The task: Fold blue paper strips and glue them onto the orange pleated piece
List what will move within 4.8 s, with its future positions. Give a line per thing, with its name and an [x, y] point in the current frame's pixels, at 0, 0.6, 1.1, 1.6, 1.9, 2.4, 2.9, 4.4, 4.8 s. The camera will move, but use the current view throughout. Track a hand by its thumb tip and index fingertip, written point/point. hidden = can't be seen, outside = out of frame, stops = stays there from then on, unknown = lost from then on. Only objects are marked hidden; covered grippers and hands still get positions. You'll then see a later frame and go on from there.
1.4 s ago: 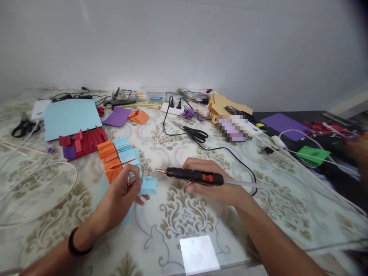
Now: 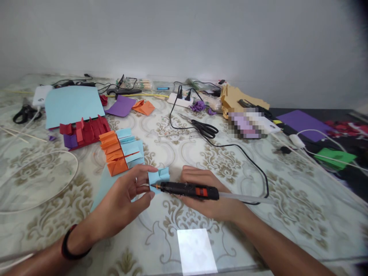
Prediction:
black hot glue gun: [189, 190] [190, 188] [191, 183] [195, 178] [195, 177] [191, 160] stops
small folded blue paper strip: [158, 179] [157, 178] [154, 175] [150, 170] [151, 171] [153, 175] [158, 187] [158, 190] [156, 187]
left hand: [154, 193]/[158, 173] [154, 192]/[156, 171] [150, 186]/[151, 167] [146, 182]/[148, 164] [147, 181]/[149, 164] [150, 183]/[152, 165] [152, 193]/[161, 182] [155, 189]/[156, 191] [154, 185]/[152, 190]
right hand: [179, 194]/[196, 199] [180, 190]/[197, 196] [183, 184]/[197, 192] [185, 180]/[201, 189] [185, 179]/[200, 188] [195, 167]/[191, 157] [170, 181]/[162, 181] [161, 187]/[164, 188] [163, 181]/[158, 177]

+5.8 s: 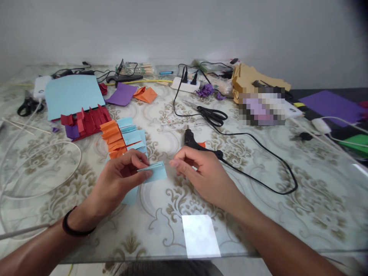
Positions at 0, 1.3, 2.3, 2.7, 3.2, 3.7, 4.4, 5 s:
black hot glue gun: [195, 145] [195, 145] [195, 145] [195, 145] [195, 145] [195, 145] [207, 131] [189, 170]
small folded blue paper strip: [154, 171] [160, 175] [155, 175] [152, 177] [152, 178] [152, 171] [148, 168] [151, 170]
left hand: [151, 172]/[144, 175] [153, 175]/[155, 174] [156, 181]/[155, 160] [153, 178]/[153, 170] [153, 176]/[147, 173] [147, 168]/[153, 162] [143, 172]/[154, 160] [147, 169]/[158, 161]
right hand: [168, 159]/[177, 173] [166, 171]/[162, 165] [167, 175]/[159, 184] [160, 181]/[154, 177] [162, 178]/[158, 175] [177, 160]/[175, 161] [205, 142]/[206, 129] [176, 180]/[185, 183]

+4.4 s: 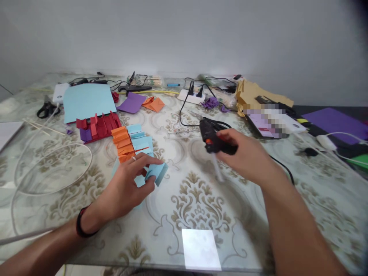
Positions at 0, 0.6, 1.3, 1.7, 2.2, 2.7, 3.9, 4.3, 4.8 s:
black hot glue gun: [214, 140] [202, 176] [191, 182] [192, 181] [194, 179] [195, 175] [197, 168] [195, 171] [201, 152]
left hand: [152, 176]/[163, 165] [156, 173]/[167, 167] [154, 172]/[167, 169] [153, 172]/[167, 168] [152, 172]/[165, 167] [151, 172]/[164, 166] [151, 171]/[156, 170] [151, 172]/[155, 171] [151, 168]/[151, 154]
right hand: [212, 151]/[212, 139] [185, 185]/[193, 189] [180, 190]/[196, 194] [181, 189]/[199, 192] [182, 185]/[196, 190] [187, 179]/[200, 186] [185, 173]/[195, 179] [183, 175]/[193, 181] [192, 158]/[198, 161]

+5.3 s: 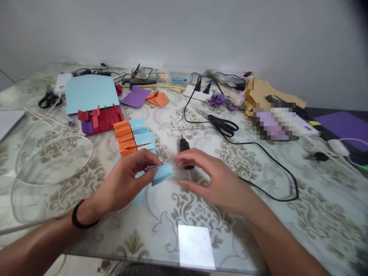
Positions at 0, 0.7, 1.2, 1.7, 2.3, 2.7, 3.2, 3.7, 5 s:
small folded blue paper strip: [162, 173] [169, 179] [168, 184] [168, 183] [167, 186] [168, 185] [170, 175] [167, 183] [167, 185]
left hand: [157, 167]/[160, 166] [165, 178]/[172, 175] [164, 182]/[170, 176] [164, 180]/[164, 183] [163, 182]/[164, 187] [161, 182]/[168, 181] [156, 175]/[164, 177] [157, 179]/[162, 183] [161, 180]/[162, 184]
right hand: [181, 178]/[173, 159] [181, 177]/[170, 167] [174, 179]/[169, 175] [173, 182]/[176, 185] [173, 183]/[177, 188] [174, 183]/[174, 188] [182, 176]/[174, 182] [174, 182]/[175, 186] [173, 186]/[174, 188]

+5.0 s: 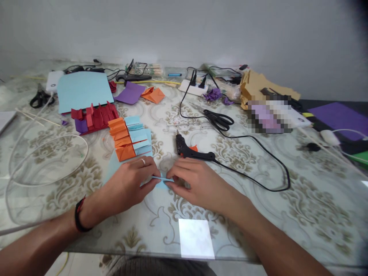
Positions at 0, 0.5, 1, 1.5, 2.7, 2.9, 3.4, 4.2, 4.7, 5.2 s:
left hand: [157, 176]/[157, 180] [158, 180]/[161, 185] [157, 181]/[162, 184] [155, 176]/[159, 177] [155, 184]/[159, 180] [153, 183]/[158, 181] [156, 175]/[159, 177] [157, 175]/[158, 176] [156, 175]/[156, 171] [156, 175]/[163, 169]
right hand: [169, 182]/[170, 183] [170, 182]/[167, 184] [169, 183]/[166, 184] [180, 170]/[180, 176] [171, 168]/[171, 176] [166, 175]/[172, 183] [167, 178]/[168, 180] [169, 177]/[170, 180] [170, 174]/[169, 176] [169, 174]/[168, 176]

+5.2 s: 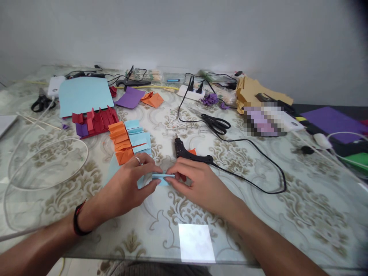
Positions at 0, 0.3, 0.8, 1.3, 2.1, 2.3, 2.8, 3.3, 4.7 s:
small folded blue paper strip: [163, 179] [162, 178] [160, 174] [158, 167] [159, 165] [157, 164] [155, 162] [159, 165] [162, 181]
left hand: [156, 178]/[163, 172] [155, 175]/[158, 176] [153, 171]/[154, 173] [150, 166]/[149, 169] [149, 165]/[149, 169] [148, 163]/[148, 167] [146, 162]/[146, 164] [149, 164]/[148, 166] [155, 176]/[156, 179]
right hand: [168, 177]/[168, 180] [168, 177]/[167, 178] [171, 169]/[168, 172] [177, 162]/[180, 175] [173, 173]/[171, 176] [177, 167]/[176, 167] [186, 158]/[178, 161] [178, 165]/[175, 165] [171, 181]/[172, 185]

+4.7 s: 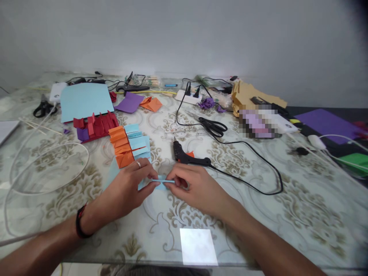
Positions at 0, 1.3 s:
small folded blue paper strip: [162, 183] [169, 186]
left hand: [154, 179]/[155, 181] [159, 187]/[157, 192]

